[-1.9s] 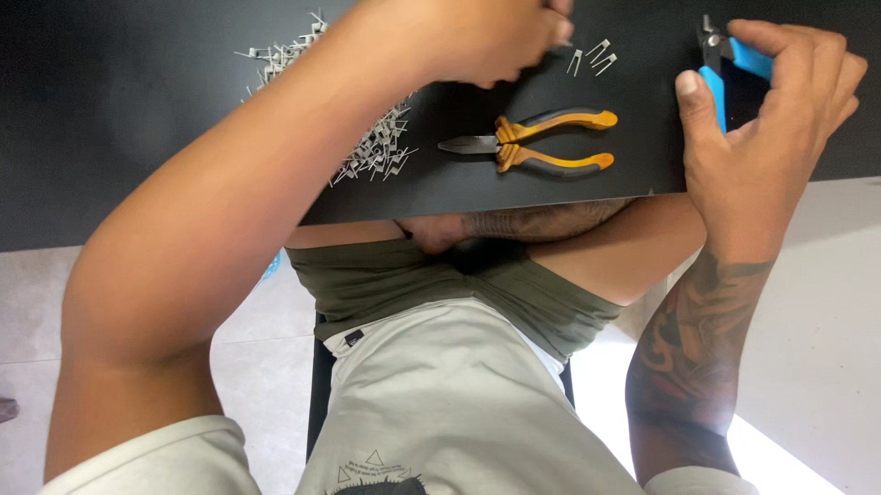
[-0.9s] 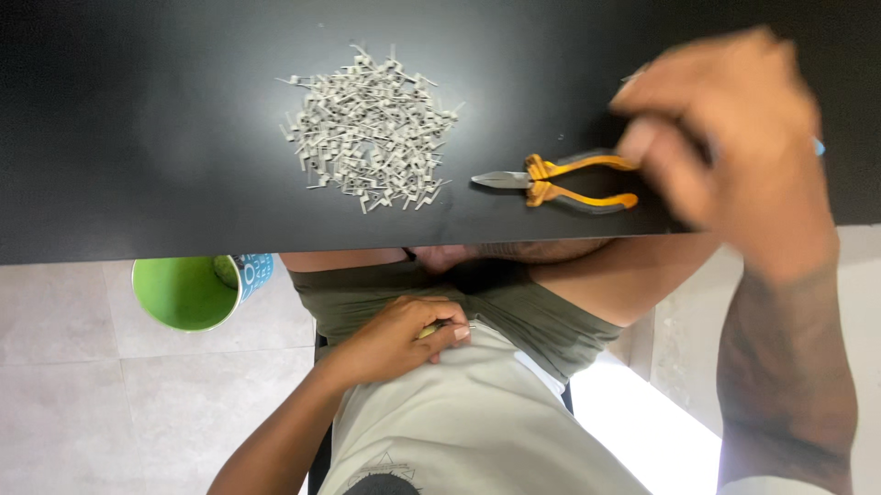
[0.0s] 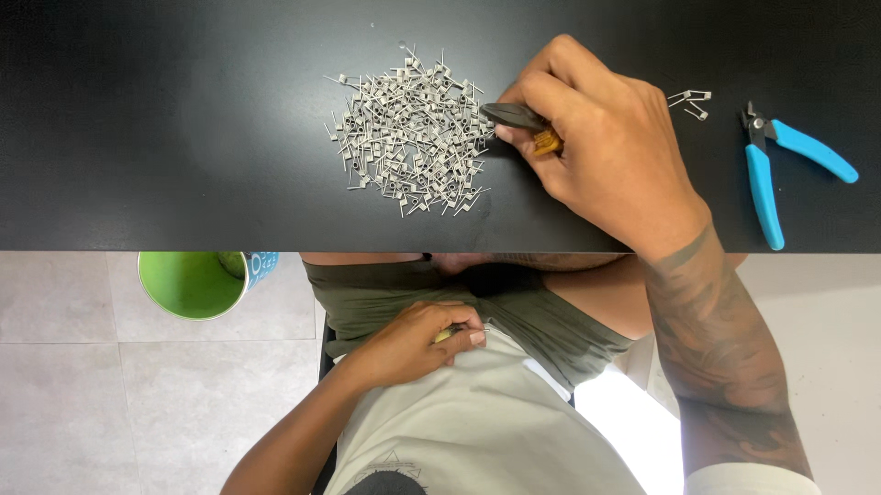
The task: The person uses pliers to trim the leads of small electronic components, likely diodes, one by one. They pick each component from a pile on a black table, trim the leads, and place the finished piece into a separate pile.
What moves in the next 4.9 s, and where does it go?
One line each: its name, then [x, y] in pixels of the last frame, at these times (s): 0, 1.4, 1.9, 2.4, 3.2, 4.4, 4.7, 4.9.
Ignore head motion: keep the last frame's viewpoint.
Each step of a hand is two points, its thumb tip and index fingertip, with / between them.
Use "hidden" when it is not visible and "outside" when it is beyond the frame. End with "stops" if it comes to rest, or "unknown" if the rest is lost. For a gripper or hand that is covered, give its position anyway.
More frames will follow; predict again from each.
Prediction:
orange-handled pliers: [545, 136] [630, 321] [598, 332] [505, 336] [496, 338] [511, 337] [509, 327] [512, 343]
yellow-handled rod tool: [447, 333] [487, 324] [473, 337] [422, 323] [421, 307] [423, 323] [421, 320] [418, 328]
small wire coil: [493, 128] [554, 300] [526, 313] [471, 291] [461, 285] [475, 294] [471, 285] [473, 302]
left hand: [486, 337]/[475, 348] [522, 330]/[542, 281] [511, 344]/[528, 305] [453, 320]/[457, 304] [438, 305]/[443, 286] [447, 305]/[464, 303] [454, 301]/[459, 308] [456, 303]/[446, 324]
right hand: [521, 125]/[522, 116] [567, 304]/[572, 301] [529, 329]/[588, 310] [480, 339]/[480, 308] [470, 341]/[468, 309] [481, 338]/[477, 310] [481, 332]/[480, 307] [482, 347]/[477, 317]

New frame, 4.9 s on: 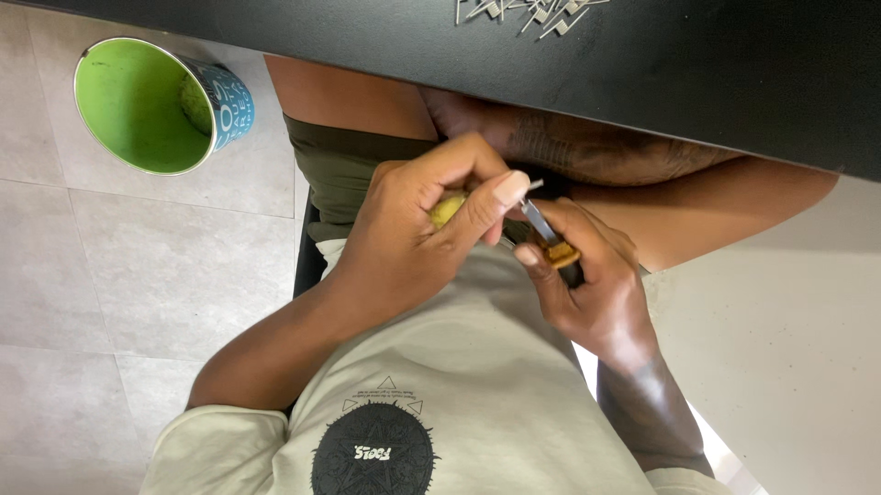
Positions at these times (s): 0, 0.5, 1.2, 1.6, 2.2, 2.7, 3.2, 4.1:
orange-handled pliers: [559, 252] [567, 265] [641, 320] [762, 264] [595, 261] [603, 253] [627, 250] [627, 247]
yellow-handled rod tool: [452, 209] [453, 215] [521, 387] [541, 263] [525, 210] [502, 199] [529, 227] [541, 231]
small wire coil: [526, 188] [529, 199] [533, 382] [547, 298] [566, 187] [561, 183] [576, 190] [571, 167]
left hand: [517, 181]/[491, 211] [517, 194]/[513, 215] [543, 371]/[493, 431] [604, 281]/[623, 301] [563, 192]/[551, 214] [561, 175]/[543, 218] [580, 162]/[573, 245] [559, 193]/[577, 165]
right hand: [520, 250]/[515, 212] [538, 256]/[538, 217] [624, 265]/[573, 281] [651, 290]/[632, 245] [561, 246]/[562, 195] [564, 235]/[562, 201] [593, 226]/[585, 198] [618, 214]/[593, 192]

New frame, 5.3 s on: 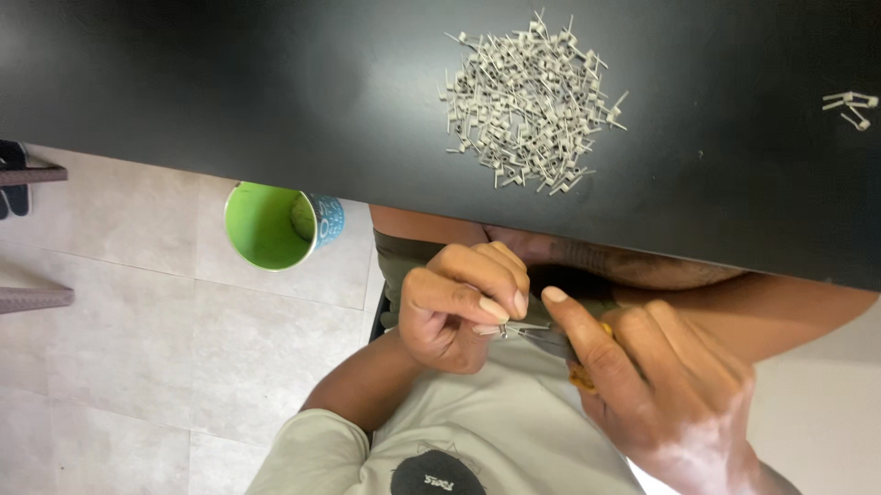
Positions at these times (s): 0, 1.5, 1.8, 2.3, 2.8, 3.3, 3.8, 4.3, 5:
orange-handled pliers: [584, 360] [599, 342] [601, 348] [597, 371] [575, 365] [564, 372] [567, 372] [579, 382] [552, 350]
yellow-handled rod tool: [496, 327] [501, 348] [504, 349] [510, 356] [507, 348] [490, 351] [479, 380] [491, 396] [478, 309]
small wire coil: [507, 330] [503, 353] [505, 354] [513, 359] [507, 345] [492, 347] [481, 375] [492, 392] [514, 293]
left hand: [488, 319]/[506, 323] [503, 337]/[503, 338] [500, 339]/[503, 339] [513, 349]/[506, 348] [501, 337]/[494, 337] [485, 333]/[486, 338] [473, 355]/[478, 361] [482, 375]/[490, 383] [520, 285]/[508, 302]
right hand: [602, 329]/[550, 289] [585, 310]/[547, 293] [579, 323]/[543, 293] [616, 328]/[573, 301] [570, 353]/[545, 306] [581, 350]/[533, 312] [564, 356]/[526, 327] [570, 352]/[540, 344] [531, 357]/[528, 319]

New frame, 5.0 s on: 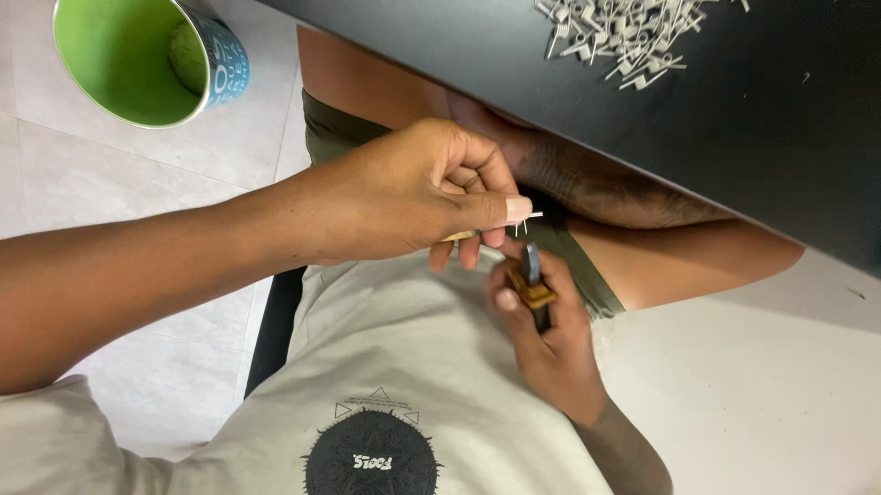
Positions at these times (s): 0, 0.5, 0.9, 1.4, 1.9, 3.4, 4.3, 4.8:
orange-handled pliers: [531, 286] [513, 281] [515, 283] [515, 291] [529, 298] outside outside [815, 321]
yellow-handled rod tool: [468, 232] [460, 242] [461, 243] [470, 243] [481, 243] [522, 275] [551, 252] [642, 265]
small wire coil: [523, 219] [510, 226] [509, 226] [508, 234] [511, 238] hidden outside outside
small wire coil: hidden hidden hidden hidden hidden hidden [833, 127] [723, 271]
left hand: [535, 210]/[510, 229] [516, 216]/[486, 230] [516, 216]/[489, 230] [514, 221]/[486, 230] [517, 227]/[486, 237] [559, 303]/[537, 307] [608, 275]/[595, 270] [693, 294]/[745, 235]
right hand: [507, 291]/[505, 246] [489, 283]/[489, 246] [488, 282]/[489, 250] [487, 289]/[493, 251] [503, 289]/[502, 249] [868, 115]/outside [868, 116]/[843, 137] [721, 275]/[753, 270]

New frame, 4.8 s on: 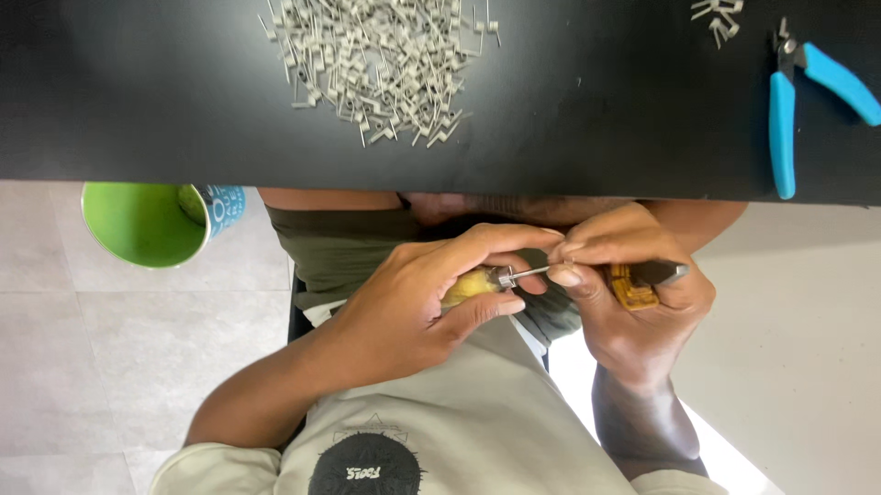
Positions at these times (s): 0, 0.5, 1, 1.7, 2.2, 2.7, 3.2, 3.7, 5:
orange-handled pliers: [633, 285] [607, 300] [511, 290] [478, 292] [487, 292] [499, 294] [500, 303] [511, 317] [533, 304]
yellow-handled rod tool: [479, 283] [470, 296] [395, 268] [394, 258] [398, 261] [400, 272] [398, 278] [412, 288] [460, 276]
small wire coil: [556, 265] [537, 276] [443, 241] [443, 234] [445, 240] [455, 246] [461, 258] [469, 278] [490, 255]
left hand: [520, 294]/[550, 235] [512, 313]/[538, 265] [433, 268]/[445, 242] [419, 258]/[425, 238] [411, 252]/[427, 239] [430, 257]/[445, 258] [444, 253]/[435, 278] [451, 266]/[459, 281] [478, 261]/[492, 281]
right hand: [555, 269]/[577, 258] [534, 290]/[566, 283] [484, 291]/[490, 246] [449, 294]/[448, 260] [459, 287]/[458, 256] [466, 292]/[463, 263] [467, 302]/[463, 269] [488, 305]/[490, 276] [501, 294]/[494, 260]

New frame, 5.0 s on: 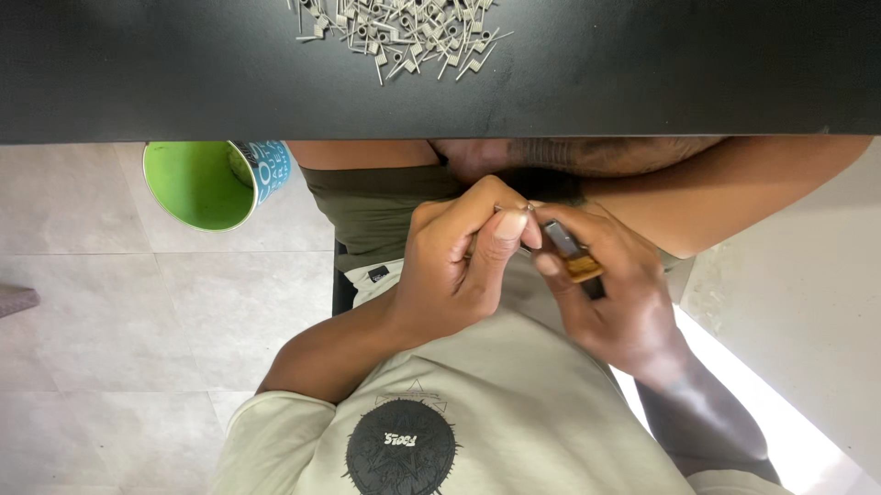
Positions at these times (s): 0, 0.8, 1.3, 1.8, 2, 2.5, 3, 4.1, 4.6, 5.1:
orange-handled pliers: [581, 265] [570, 259] [587, 253] [584, 252] [588, 241] [592, 249] [534, 272] [524, 258] [518, 264] [533, 283]
yellow-handled rod tool: [493, 234] [461, 225] [478, 246] [490, 231] [487, 234] [500, 226] [415, 251] [404, 292] [414, 287] [418, 296]
small wire coil: [529, 208] [516, 203] [522, 209] [518, 198] [516, 180] [504, 196] [425, 253] [413, 293] [418, 288] [415, 285]
left hand: [513, 216]/[531, 238] [500, 197]/[500, 233] [509, 187]/[511, 258] [507, 183]/[513, 238] [480, 197]/[516, 184] [499, 210]/[498, 197] [401, 248]/[398, 236] [399, 275]/[409, 276] [409, 269]/[416, 280] [412, 299]/[410, 286]
right hand: [543, 254]/[536, 215] [534, 246]/[534, 216] [549, 234]/[534, 214] [561, 227]/[546, 210] [566, 216]/[545, 196] [599, 204]/[550, 192] [523, 271]/[490, 197] [509, 222]/[460, 206] [490, 258]/[451, 211] [549, 246]/[488, 218]

